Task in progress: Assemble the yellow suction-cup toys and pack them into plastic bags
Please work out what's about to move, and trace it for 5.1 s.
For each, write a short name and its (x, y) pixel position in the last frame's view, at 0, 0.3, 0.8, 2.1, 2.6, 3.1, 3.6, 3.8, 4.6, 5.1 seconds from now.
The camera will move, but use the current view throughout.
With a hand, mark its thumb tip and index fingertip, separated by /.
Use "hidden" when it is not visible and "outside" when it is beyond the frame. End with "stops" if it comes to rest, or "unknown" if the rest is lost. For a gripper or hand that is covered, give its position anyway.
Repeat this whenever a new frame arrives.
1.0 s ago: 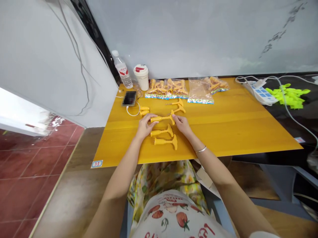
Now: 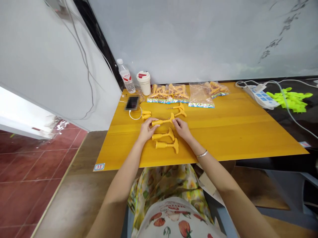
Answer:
yellow T-shaped toy: (164, 122) (163, 122) (161, 126) (167, 129) stops
yellow plastic sleeve: (146, 116) (146, 116) (146, 116) (148, 117) (161, 115) (163, 115) (162, 117) (163, 117) (162, 119) (157, 115)
yellow T-handle with metal screw: (181, 113) (181, 113) (180, 113) (179, 112) (179, 113) (175, 113) (174, 120) (176, 118) (174, 121) (168, 111)
left hand: (159, 125)/(158, 121) (158, 125)/(157, 122) (156, 129)/(155, 126) (148, 121)/(146, 116) (158, 118)/(158, 113) (161, 119)/(161, 114) (160, 120)/(160, 114) (161, 120)/(161, 114) (161, 121)/(160, 116) (155, 116)/(153, 113)
right hand: (173, 120)/(175, 126) (177, 117)/(175, 122) (181, 116)/(180, 112) (182, 115)/(180, 111) (181, 115)/(179, 111) (177, 116)/(174, 112) (175, 116)/(175, 124) (180, 111)/(174, 117) (176, 114)/(174, 126) (171, 124)/(173, 127)

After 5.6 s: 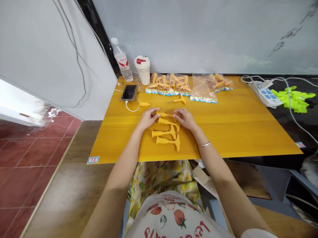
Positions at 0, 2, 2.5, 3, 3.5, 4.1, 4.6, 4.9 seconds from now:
yellow plastic sleeve: (145, 104) (145, 104) (146, 104) (151, 107) (155, 106) (154, 106) (156, 107) (156, 108)
yellow T-handle with metal screw: (181, 100) (181, 100) (181, 100) (181, 100) (180, 104) (176, 101) (171, 104) (171, 104)
left hand: (160, 115)/(160, 110) (160, 111)/(160, 110) (149, 106)/(147, 98) (149, 110)/(153, 105) (155, 109)/(155, 104) (155, 108)/(155, 103) (157, 109)/(157, 104) (158, 109)/(157, 105)

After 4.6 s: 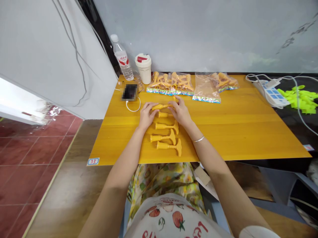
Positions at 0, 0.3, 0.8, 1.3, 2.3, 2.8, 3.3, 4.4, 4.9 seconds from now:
yellow plastic sleeve: (157, 107) (158, 108) (157, 109) (157, 108) (157, 108) (157, 109) (156, 109) (167, 102) (165, 102)
yellow T-handle with metal screw: (172, 104) (173, 105) (173, 106) (173, 107) (173, 106) (172, 106) (172, 104) (180, 102) (177, 102)
left hand: (158, 109)/(158, 104) (160, 109)/(159, 105) (160, 111)/(159, 105) (159, 110)/(158, 105) (159, 110)/(158, 105) (160, 111)/(159, 106) (159, 110)/(158, 106) (159, 109)/(148, 95) (152, 105)/(149, 99)
right hand: (169, 108)/(167, 103) (174, 106)/(171, 103) (172, 103)/(173, 96) (170, 108)/(172, 104) (170, 106)/(170, 104) (180, 98)/(169, 103) (172, 104)/(170, 102) (178, 100)/(183, 107) (173, 102)/(179, 96)

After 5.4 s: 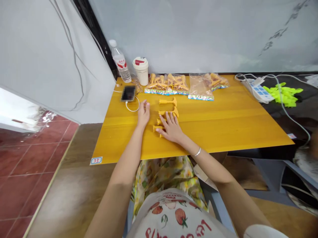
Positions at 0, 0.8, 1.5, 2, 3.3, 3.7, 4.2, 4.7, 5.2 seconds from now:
yellow T-shaped toy: (166, 135) (164, 123) (167, 124) (167, 124) (167, 124) (167, 124) (168, 128) (172, 130) (165, 142)
yellow T-shaped toy: (162, 128) (163, 122) (164, 117) stops
yellow T-shaped toy: (166, 122) (166, 116) (166, 111) stops
yellow plastic sleeve: (162, 113) (163, 104) stops
yellow T-handle with metal screw: (174, 112) (173, 103) stops
clear plastic bag with colorful header: (200, 87) (200, 87) (213, 108) (166, 143) (134, 142) (131, 142) (130, 143) (130, 143) (132, 148)
left hand: (148, 104)/(148, 100) (149, 103)/(157, 98) (141, 101)/(145, 95) (147, 149)/(140, 136) (141, 144)/(137, 128) (154, 145)/(149, 133) (158, 146)/(152, 143) (154, 144)/(156, 143) (154, 144)/(155, 146)
right hand: (156, 129)/(160, 115) (155, 115)/(155, 104) (196, 114)/(197, 115) (155, 163)/(150, 159) (158, 143)/(157, 142) (166, 139)/(161, 134) (174, 139)/(170, 132) (176, 143)/(175, 141) (171, 157)/(169, 154)

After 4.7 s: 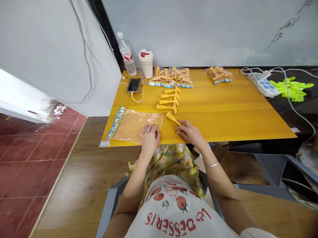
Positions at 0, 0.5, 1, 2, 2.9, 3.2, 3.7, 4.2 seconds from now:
yellow T-shaped toy: (174, 120) (168, 129) (168, 130) (174, 128) (177, 105) (178, 106) (178, 108) (179, 122)
clear plastic bag with colorful header: (136, 126) (138, 128) (141, 133) (141, 117) (142, 121) stops
left hand: (157, 132)/(159, 131) (157, 130)/(158, 132) (169, 137)/(175, 135) (153, 129)/(153, 130) (162, 134)/(157, 134) (161, 134)/(157, 135) (165, 135)/(157, 134) (158, 132)/(157, 134)
right hand: (178, 132)/(177, 130) (173, 143)/(171, 141) (174, 144)/(172, 142) (184, 138)/(182, 138) (178, 112)/(177, 112) (180, 114)/(179, 114) (180, 117)/(179, 117) (184, 133)/(182, 132)

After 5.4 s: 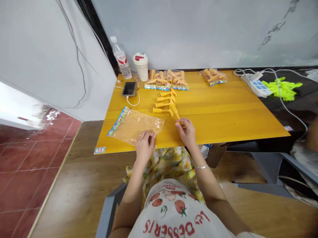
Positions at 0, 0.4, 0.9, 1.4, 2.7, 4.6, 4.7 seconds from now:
yellow T-shaped toy: (176, 113) (175, 129) (167, 134) (163, 139) (167, 136) hidden (147, 124)
clear plastic bag with colorful header: (136, 127) (136, 128) (137, 127) (140, 131) (140, 125) (146, 130) (145, 129)
left hand: (153, 137)/(153, 138) (153, 136)/(154, 138) (154, 135)/(154, 136) (160, 139)/(162, 140) (152, 134)/(153, 135) (170, 145)/(173, 145) (167, 142)/(170, 143)
right hand: (177, 125)/(176, 124) (181, 144)/(179, 141) (174, 149)/(171, 147) (168, 151)/(166, 149) (176, 148)/(173, 147) unknown

